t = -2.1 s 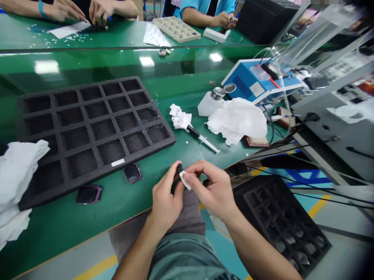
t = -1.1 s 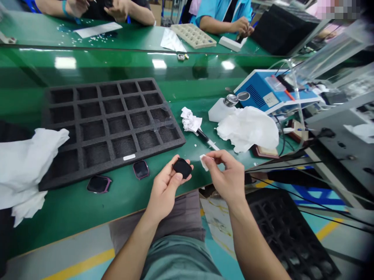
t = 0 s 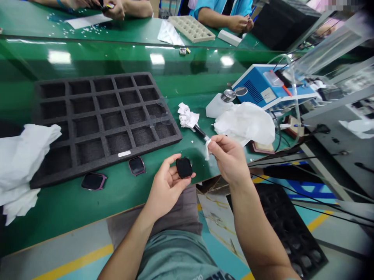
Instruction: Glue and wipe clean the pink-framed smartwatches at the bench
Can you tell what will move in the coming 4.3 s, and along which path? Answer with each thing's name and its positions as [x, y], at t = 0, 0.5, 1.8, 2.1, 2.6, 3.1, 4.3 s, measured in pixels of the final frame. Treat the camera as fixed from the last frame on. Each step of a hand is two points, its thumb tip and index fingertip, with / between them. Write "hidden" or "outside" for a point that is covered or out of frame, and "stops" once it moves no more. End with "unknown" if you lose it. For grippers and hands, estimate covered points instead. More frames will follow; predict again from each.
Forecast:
small white cleaning wipe: [207, 148] [180, 177] [231, 84] [231, 89] [181, 162] [184, 162] [185, 182]
left hand: [193, 179]/[181, 158] [191, 180]/[186, 161] [192, 176]/[178, 157] [193, 180]/[180, 158] [198, 190]/[189, 162] [198, 192]/[189, 160] [197, 193]/[185, 158]
right hand: [207, 141]/[208, 144] [185, 170]/[183, 177] [237, 81]/[235, 83] [231, 92]/[230, 94] [186, 162]/[186, 167] [188, 164]/[189, 168] [188, 176]/[188, 182]

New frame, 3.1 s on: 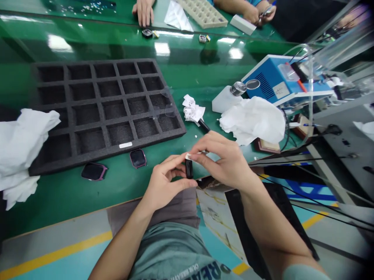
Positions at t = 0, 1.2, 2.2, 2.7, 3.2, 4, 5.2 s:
small white cleaning wipe: [188, 156] [188, 177] [202, 169] [192, 153] [187, 175] [210, 159] [186, 175]
left hand: [200, 187]/[193, 155] [199, 188]/[189, 152] [196, 184]/[187, 153] [198, 186]/[190, 158] [200, 184]/[192, 158] [197, 178]/[185, 154] [203, 183]/[188, 158]
right hand: [192, 158]/[192, 163] [191, 171]/[190, 176] [197, 158]/[197, 165] [190, 152]/[191, 156] [192, 170]/[192, 176] [212, 153]/[212, 158] [195, 170]/[194, 178]

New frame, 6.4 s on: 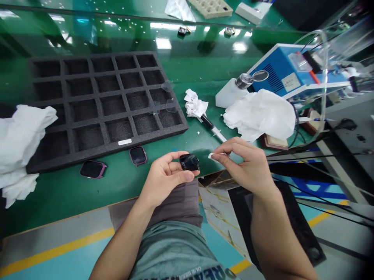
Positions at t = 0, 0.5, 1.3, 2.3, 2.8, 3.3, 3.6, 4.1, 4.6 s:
black smartwatch body: [189, 163] [194, 171] [191, 166] [188, 163] [195, 166] [196, 164] [194, 165] [187, 158] [174, 159]
small white cleaning wipe: [211, 156] [179, 150] [196, 157] [196, 173] [193, 152] [198, 162] [195, 173] [211, 146] [183, 118]
left hand: [198, 175]/[188, 156] [199, 187]/[193, 157] [195, 181]/[192, 152] [204, 184]/[184, 157] [204, 182]/[195, 158] [201, 175]/[194, 149] [201, 177]/[195, 155] [189, 164]/[190, 149] [185, 166]/[175, 143]
right hand: [213, 153]/[214, 158] [188, 147]/[188, 152] [203, 149]/[201, 153] [195, 170]/[197, 173] [199, 149]/[199, 154] [200, 153]/[200, 157] [204, 164]/[204, 168] [213, 138]/[213, 143] [167, 99]/[162, 97]

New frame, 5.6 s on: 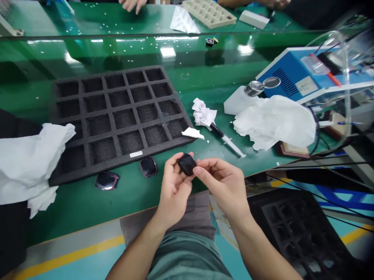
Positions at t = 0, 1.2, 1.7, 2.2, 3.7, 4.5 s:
black smartwatch body: [187, 164] [302, 227] [286, 205] hidden hidden hidden
small white cleaning wipe: [193, 134] [193, 134] [193, 134] [193, 134] [193, 134] [186, 125]
pink-framed smartwatch: [148, 166] [148, 166] [148, 166] [148, 166] [183, 165] [173, 166]
right hand: [194, 168]/[196, 167] [309, 225]/[307, 225] [297, 201]/[299, 204] [216, 183]/[207, 171] [186, 179]/[204, 165] [189, 118]/[189, 121]

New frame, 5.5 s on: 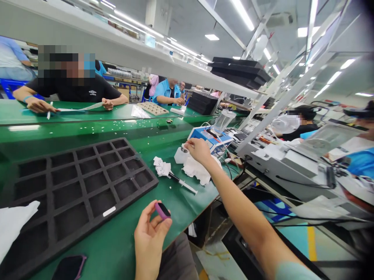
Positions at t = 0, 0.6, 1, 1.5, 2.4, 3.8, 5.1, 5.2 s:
small white cleaning wipe: [184, 146] [171, 221] [172, 220] [171, 210] [171, 210] [174, 208] [175, 205] [182, 212]
pink-framed smartwatch: [162, 212] [169, 216] [171, 219] [173, 221] stops
left hand: [169, 214]/[157, 201] [184, 230]/[172, 208] [184, 231]/[171, 206] [186, 234]/[173, 208] [187, 235]/[173, 209] [187, 230]/[174, 203] [184, 229]/[173, 209] [183, 228]/[173, 208]
right hand: [186, 147]/[185, 149] [169, 214]/[169, 219] [172, 215]/[172, 222] [173, 214]/[173, 218] [172, 214]/[173, 218] [173, 204]/[174, 208] [176, 203]/[177, 208] [177, 208]/[178, 212]

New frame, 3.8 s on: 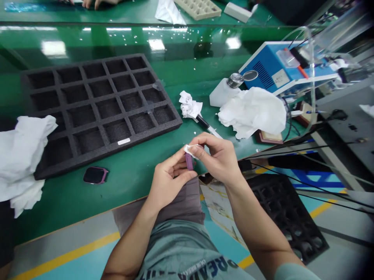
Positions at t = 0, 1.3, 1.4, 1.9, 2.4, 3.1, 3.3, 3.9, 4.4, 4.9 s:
small white cleaning wipe: [189, 150] [191, 148] [198, 157] [187, 147] [192, 152] [197, 145] [183, 157] [181, 150] [192, 154] [188, 165]
left hand: [200, 175]/[190, 146] [197, 173]/[188, 151] [196, 172]/[188, 151] [196, 172]/[188, 150] [196, 170]/[188, 147] [195, 174]/[186, 149] [194, 171]/[185, 147] [193, 169]/[183, 145] [200, 178]/[189, 150] [194, 170]/[189, 150]
right hand: [189, 147]/[190, 151] [193, 146]/[193, 151] [194, 152]/[194, 156] [191, 146]/[190, 149] [191, 149]/[190, 152] [194, 147]/[193, 150] [186, 153]/[185, 158] [183, 145]/[182, 150] [192, 151]/[189, 154] [193, 154]/[192, 159]

